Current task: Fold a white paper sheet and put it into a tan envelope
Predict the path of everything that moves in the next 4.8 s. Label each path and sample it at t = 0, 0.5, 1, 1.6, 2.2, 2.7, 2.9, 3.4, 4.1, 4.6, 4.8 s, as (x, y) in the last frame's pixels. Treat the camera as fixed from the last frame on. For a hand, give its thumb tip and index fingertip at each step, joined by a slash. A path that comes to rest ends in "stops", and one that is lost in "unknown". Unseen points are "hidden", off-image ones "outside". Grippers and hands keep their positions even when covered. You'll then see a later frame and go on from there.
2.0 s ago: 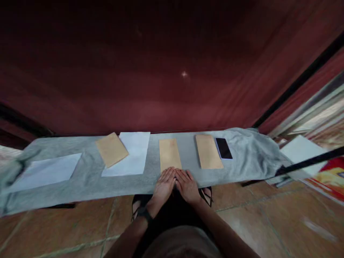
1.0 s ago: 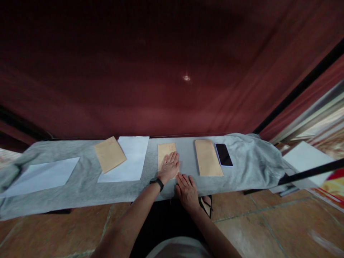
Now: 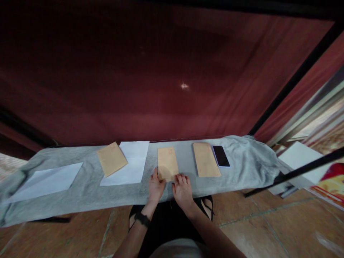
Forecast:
tan envelope: (168, 164) (179, 157) (176, 163) (174, 158) (174, 157) (174, 161) stops
left hand: (162, 180)/(156, 168) (172, 169)/(167, 163) (170, 178)/(170, 168) (179, 166)/(179, 158) (182, 169)/(184, 161) (183, 181)/(186, 172) (185, 190)/(186, 176) (185, 199)/(184, 181) (184, 197)/(184, 182) unknown
right hand: (173, 184)/(173, 177) (178, 170)/(175, 176) (178, 180)/(175, 181) (180, 189)/(178, 178) (181, 189)/(179, 178) (186, 189)/(180, 183) (187, 190)/(181, 185) (183, 182)/(178, 176) (176, 166)/(176, 159) (180, 183)/(180, 172) (179, 182)/(180, 172)

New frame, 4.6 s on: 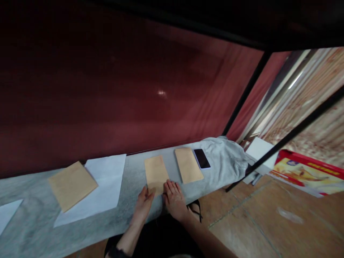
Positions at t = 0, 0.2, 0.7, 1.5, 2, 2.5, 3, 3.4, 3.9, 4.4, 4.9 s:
tan envelope: (156, 175) (156, 175) (177, 158) (190, 166) stops
white paper sheet: (101, 188) (101, 188) (101, 188) (101, 188) (98, 187) (138, 188) (146, 182) (145, 180) (146, 182) stops
right hand: (165, 196)/(165, 184) (164, 195)/(164, 184) (192, 191)/(190, 183) (191, 196)/(188, 192) (174, 198)/(171, 196) unknown

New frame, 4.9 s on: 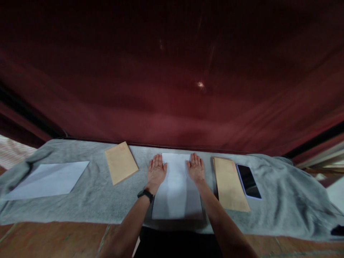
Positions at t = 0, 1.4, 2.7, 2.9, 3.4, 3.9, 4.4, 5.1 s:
left hand: (165, 164)/(160, 156) (153, 213)/(164, 203) (153, 180)/(152, 176) (158, 185)/(154, 175) (155, 189)/(156, 178) (172, 182)/(173, 171) (165, 179)/(159, 169) (164, 178)/(157, 169)
right hand: (188, 162)/(192, 155) (193, 212)/(195, 196) (198, 189)/(196, 190) (198, 187)/(195, 187) (197, 188)/(196, 181) (175, 179)/(174, 171) (183, 177)/(187, 167) (177, 189)/(180, 177)

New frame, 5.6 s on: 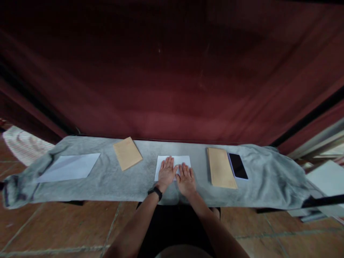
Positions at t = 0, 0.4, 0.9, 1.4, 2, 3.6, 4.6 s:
left hand: (176, 167)/(173, 160) (167, 167)/(162, 159) (165, 167)/(164, 160) (170, 168)/(164, 159) (158, 171)/(154, 163) (161, 170)/(154, 161) unknown
right hand: (178, 176)/(180, 167) (184, 174)/(187, 165) (171, 167)/(172, 160) (181, 167)/(184, 159) (187, 169)/(190, 161) (180, 181)/(183, 169) (198, 174)/(198, 167)

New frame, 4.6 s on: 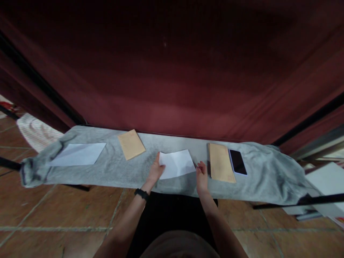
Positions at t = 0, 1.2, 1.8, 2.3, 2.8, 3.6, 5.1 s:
right hand: (198, 168)/(198, 161) (187, 164)/(190, 156) (175, 182)/(174, 172) (175, 187)/(175, 177) (181, 188)/(176, 176) (187, 168)/(185, 169) (179, 166)/(182, 159)

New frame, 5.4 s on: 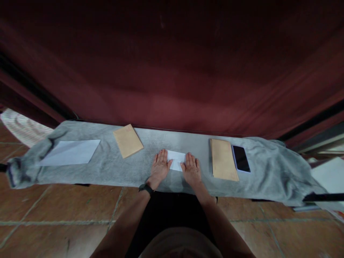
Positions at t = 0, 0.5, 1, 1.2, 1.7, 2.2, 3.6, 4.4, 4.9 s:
left hand: (170, 161)/(167, 152) (185, 166)/(183, 157) (177, 163)/(173, 154) (172, 163)/(168, 153) (174, 166)/(176, 157) (176, 170)/(179, 162) (179, 167)/(179, 157) (180, 171)/(182, 164) (182, 169)/(185, 164)
right hand: (183, 165)/(187, 155) (187, 166)/(188, 157) (186, 165)/(188, 156) (187, 165)/(188, 156) (181, 173)/(183, 162) (186, 174)/(188, 163) (184, 164)/(185, 156) (188, 163)/(187, 157) (194, 162)/(191, 156)

